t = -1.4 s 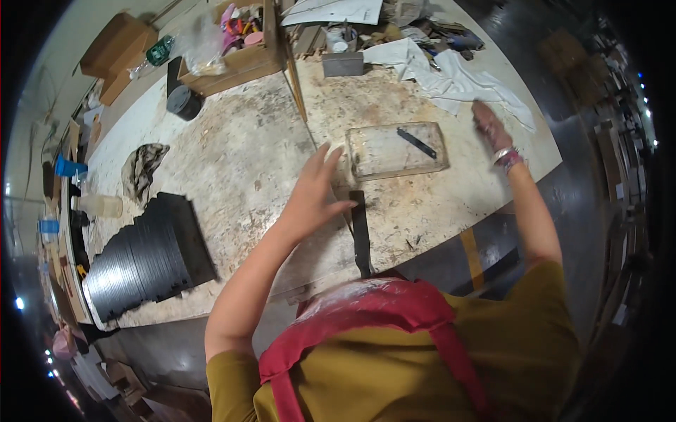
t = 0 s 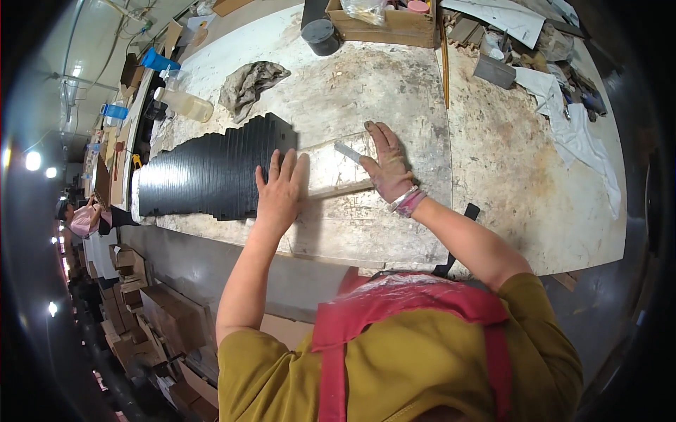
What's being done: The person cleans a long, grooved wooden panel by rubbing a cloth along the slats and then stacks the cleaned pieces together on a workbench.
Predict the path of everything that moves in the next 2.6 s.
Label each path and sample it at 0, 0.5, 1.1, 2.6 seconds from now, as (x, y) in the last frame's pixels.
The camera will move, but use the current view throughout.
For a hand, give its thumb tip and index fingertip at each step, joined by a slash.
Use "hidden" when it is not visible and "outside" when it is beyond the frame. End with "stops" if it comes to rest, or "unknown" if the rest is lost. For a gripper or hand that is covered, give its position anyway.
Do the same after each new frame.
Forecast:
flat metal blade: (351, 153) (351, 153) (384, 154) hidden
left hand: (305, 201)/(304, 156) (302, 203)/(298, 179) (260, 204)/(259, 187) (284, 121)/(279, 110)
right hand: (363, 160)/(370, 124) (369, 170)/(394, 130) (420, 166)/(424, 159) (326, 156)/(326, 118)

